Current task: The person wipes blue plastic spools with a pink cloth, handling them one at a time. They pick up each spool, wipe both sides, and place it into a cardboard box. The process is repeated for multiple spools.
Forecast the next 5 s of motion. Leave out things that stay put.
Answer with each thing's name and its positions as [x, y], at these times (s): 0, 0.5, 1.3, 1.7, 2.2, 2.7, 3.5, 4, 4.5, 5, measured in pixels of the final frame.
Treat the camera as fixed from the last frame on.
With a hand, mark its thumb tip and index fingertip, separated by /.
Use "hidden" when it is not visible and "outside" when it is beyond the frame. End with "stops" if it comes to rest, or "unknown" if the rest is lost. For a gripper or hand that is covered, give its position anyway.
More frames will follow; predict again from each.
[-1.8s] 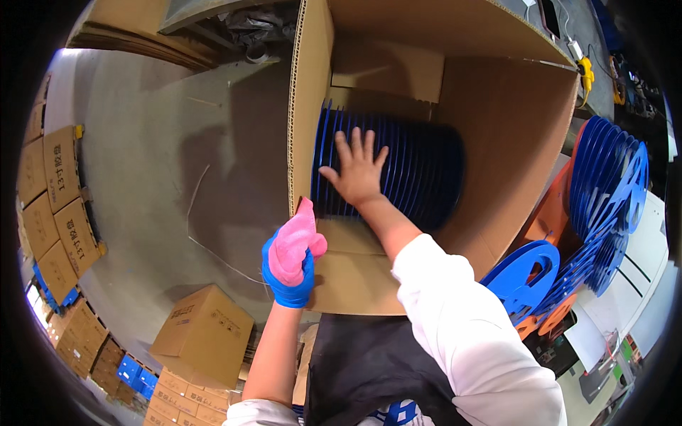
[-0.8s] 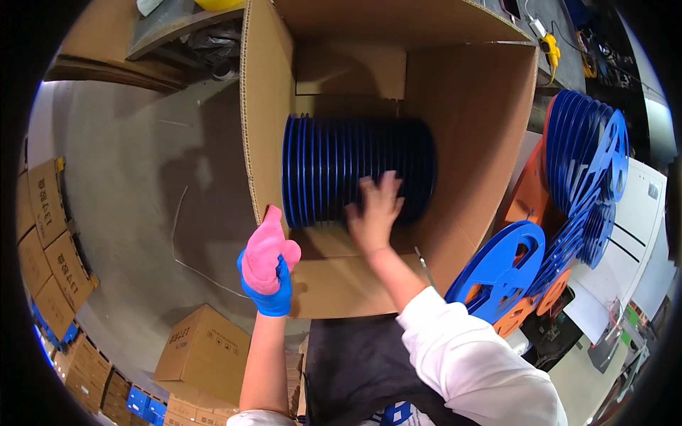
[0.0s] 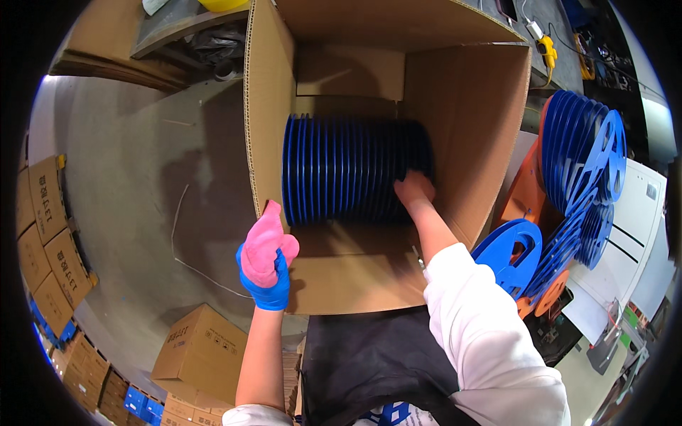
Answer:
pink cloth: [266, 246] [268, 246] [272, 249] [270, 244] [255, 232] [276, 274] [387, 307] [366, 318] [366, 318] [368, 323]
stack of blue spools: [561, 247] [561, 247] [561, 247] [561, 247] [561, 247] [561, 247] [561, 249] [565, 250] [567, 250] [572, 239]
blue plastic spool: hidden hidden hidden hidden [557, 274] [557, 274] [559, 266] [563, 268] [564, 266] [571, 255]
row of blue spools: [357, 170] [359, 166] [359, 170] [353, 171] [362, 185] stops
left hand: [277, 241]/[276, 232] [286, 242]/[283, 236] [279, 249]/[279, 239] [280, 244]/[281, 236] [260, 237]/[246, 220] [282, 278]/[262, 252] [396, 318]/[370, 292] [377, 325]/[349, 302] [377, 324]/[346, 302] [377, 330]/[347, 309]
right hand: [399, 182]/[409, 175] [412, 220]/[430, 190] [324, 194]/[335, 159] [387, 194]/[418, 182] [431, 298]/[449, 272] [493, 301]/[507, 297] [510, 274]/[529, 267] [526, 265]/[543, 261] [524, 253]/[552, 247] [538, 225]/[569, 219]

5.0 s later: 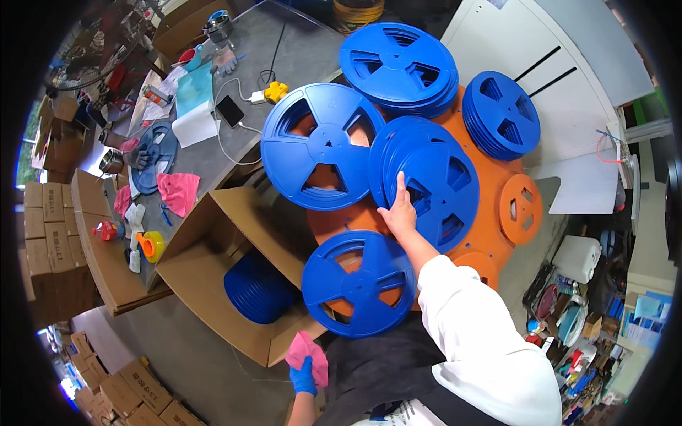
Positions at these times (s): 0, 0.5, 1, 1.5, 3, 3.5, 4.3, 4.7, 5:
pink cloth: [308, 356] [296, 352] [253, 324] [194, 338] [265, 349] [274, 356] [233, 403] [217, 388] [220, 390]
stack of blue spools: [423, 183] [449, 175] [410, 312] [307, 375] [341, 420] [342, 383] [359, 383] [377, 385] [371, 387]
blue plastic spool: [437, 196] [470, 180] [405, 284] [316, 357] [352, 396] [326, 385] [241, 410] [208, 369] [207, 372]
blue plastic spool: hidden hidden hidden hidden hidden hidden [353, 372] [375, 373] [372, 372]
left hand: [309, 357]/[293, 352] [296, 354]/[282, 347] [251, 328]/[241, 316] [191, 342]/[187, 331] [278, 361]/[282, 347] [276, 371]/[277, 358] [235, 409]/[241, 392] [199, 380]/[202, 352] [200, 384]/[204, 356]
right hand: [380, 211]/[404, 172] [445, 187]/[466, 152] [515, 355]/[529, 301] [410, 422]/[382, 406] outside outside [431, 399]/[425, 369] [444, 405]/[458, 370] [438, 403]/[432, 385]

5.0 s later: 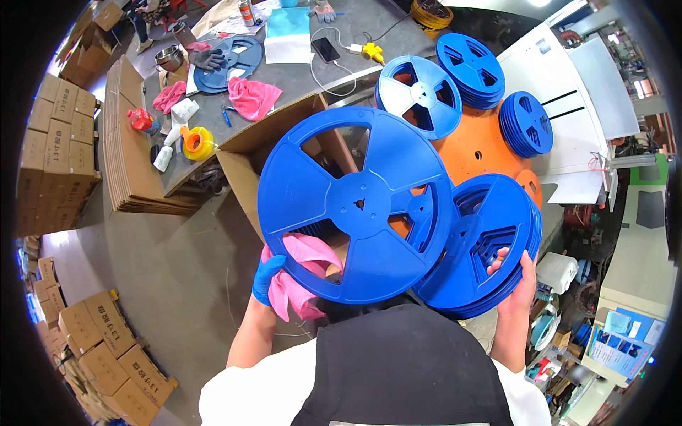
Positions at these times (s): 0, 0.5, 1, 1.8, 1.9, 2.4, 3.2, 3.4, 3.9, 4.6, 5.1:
pink cloth: [298, 274] [286, 261] [321, 198] [312, 212] [317, 201] [493, 242] [411, 202] [446, 252] [343, 203] [371, 232] [335, 266]
stack of blue spools: [476, 245] [474, 250] [484, 257] [481, 237] [476, 233] [444, 246] [452, 253] [449, 254] [460, 254] [457, 237] [488, 258]
blue plastic spool: [358, 203] [309, 202] [315, 163] hidden hidden hidden hidden hidden hidden hidden hidden
blue plastic spool: [470, 240] [469, 242] [480, 250] [482, 233] [477, 234] [440, 247] [446, 253] [447, 255] [462, 252] [452, 231] [378, 179]
left hand: [281, 259]/[285, 231] [274, 244]/[273, 228] [316, 180]/[313, 180] [309, 207]/[305, 203] [319, 204]/[313, 196] [471, 282]/[487, 261] [416, 249]/[420, 241] [421, 268]/[430, 258] [343, 221]/[351, 207] [364, 261]/[374, 249] [327, 255]/[328, 233]
right hand: [525, 250]/[516, 241] [522, 267]/[509, 268] [523, 282]/[511, 283] [546, 270]/[539, 256] [545, 271]/[536, 253] [528, 275]/[513, 281] [524, 284]/[515, 271] [521, 283]/[514, 274] [531, 287]/[521, 275] [543, 248]/[523, 252] [537, 257]/[513, 263]

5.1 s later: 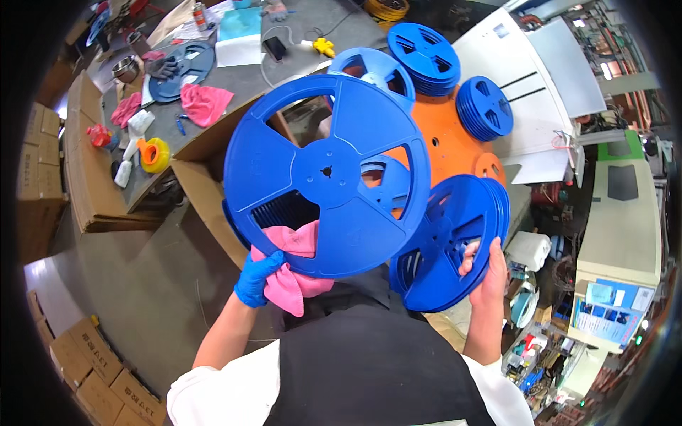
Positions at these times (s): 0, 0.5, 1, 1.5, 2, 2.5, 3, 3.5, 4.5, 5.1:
pink cloth: [292, 266] [291, 270] [275, 273] [256, 260] [277, 200] [285, 206] [323, 169] [417, 198] [289, 218] [332, 210]
stack of blue spools: [450, 243] [447, 247] [451, 250] [453, 246] [464, 258] [459, 242] [423, 232] [419, 229] [428, 241] [420, 212]
blue plastic spool: [326, 174] [321, 181] [295, 190] [264, 196] [262, 168] hidden hidden hidden hidden hidden
blue plastic spool: [443, 240] [443, 241] [448, 245] [449, 244] [461, 257] [457, 242] [421, 239] [415, 233] [428, 245] [414, 207]
left hand: [281, 255]/[282, 233] [281, 259]/[284, 238] [264, 263]/[264, 244] [245, 252]/[242, 238] [270, 187]/[270, 185] [280, 197]/[275, 198] [328, 219]/[324, 191] [417, 243]/[431, 211] [291, 240]/[287, 212] [330, 242]/[340, 236]
right hand: [503, 237]/[477, 246] [504, 243]/[482, 245] [506, 240]/[489, 241] [507, 245]/[490, 243] [514, 261]/[500, 259] [526, 261]/[511, 247] [516, 266]/[492, 240] [508, 263]/[482, 239] [508, 283]/[490, 253] [513, 233]/[488, 208]

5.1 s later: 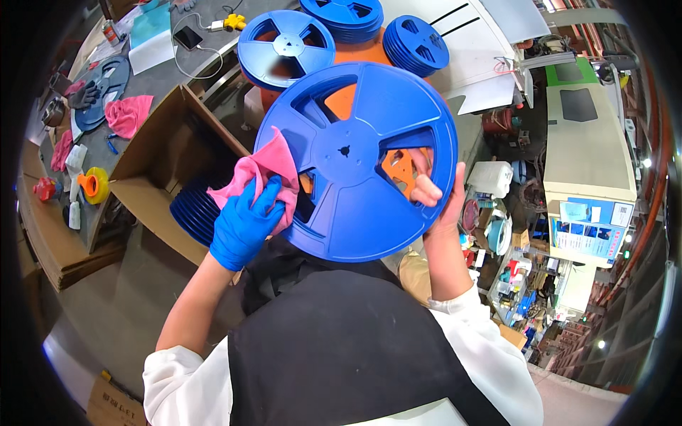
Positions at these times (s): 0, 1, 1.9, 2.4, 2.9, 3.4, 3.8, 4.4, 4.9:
pink cloth: [262, 181] [227, 256] [224, 261] [231, 251] [276, 205] [269, 133] [318, 148] [329, 191] [243, 186]
stack of blue spools: [355, 159] [388, 179] [383, 177] [390, 184] [418, 203] [370, 180] [352, 178] [345, 185] [352, 184]
blue plastic spool: [347, 155] [272, 174] [259, 182] [274, 175] [306, 160] [303, 151] stops
blue plastic spool: hidden [381, 176] [377, 175] [386, 181] [415, 199] [369, 183] [350, 180] [344, 185] [352, 185]
left hand: [269, 215]/[277, 206] [212, 246]/[214, 225] [208, 255]/[211, 233] [217, 240]/[221, 222] [277, 190]/[274, 189] [284, 184]/[280, 159] [349, 195]/[355, 170] [328, 229]/[333, 216] [242, 188]/[234, 170]
right hand: [464, 162]/[429, 139] [454, 166]/[432, 155] [457, 162]/[433, 156] [462, 175]/[438, 167] [488, 216]/[469, 202] [473, 210]/[444, 184] [461, 196]/[419, 174] [449, 194]/[412, 175] [458, 200]/[424, 178]

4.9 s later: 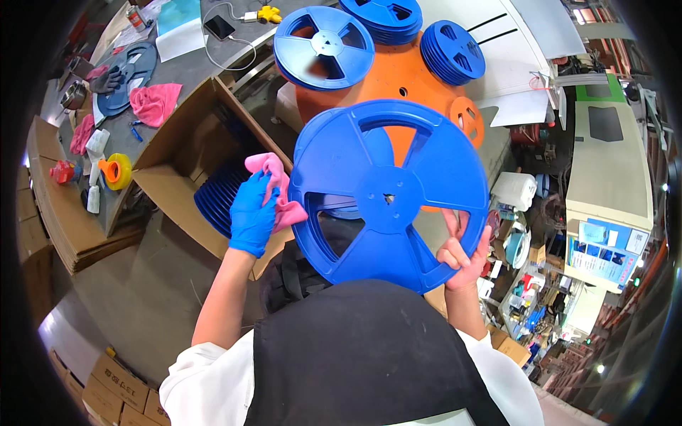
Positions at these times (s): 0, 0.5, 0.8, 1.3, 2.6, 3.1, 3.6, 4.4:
pink cloth: [277, 190] [302, 210] [304, 206] [278, 251] [221, 204] [247, 185] [278, 143] [322, 163]
stack of blue spools: [389, 197] [381, 186] [385, 182] [437, 201] [426, 203] [439, 206] [389, 196] [386, 205]
blue plastic spool: [389, 198] [378, 184] [377, 178] [331, 176] [208, 178] [239, 153] hidden hidden
left hand: [276, 192]/[268, 173] [301, 243]/[311, 236] [299, 241]/[318, 231] [263, 242]/[265, 217] [212, 195]/[204, 189] [242, 175]/[237, 173] [310, 198]/[307, 158] [350, 219]/[360, 187]
right hand: [490, 225]/[460, 198] [491, 206]/[457, 181] [506, 189]/[467, 166] [482, 192]/[467, 177] [473, 213]/[461, 200] [488, 238]/[476, 220] [479, 226]/[469, 234] [458, 239]/[456, 240]

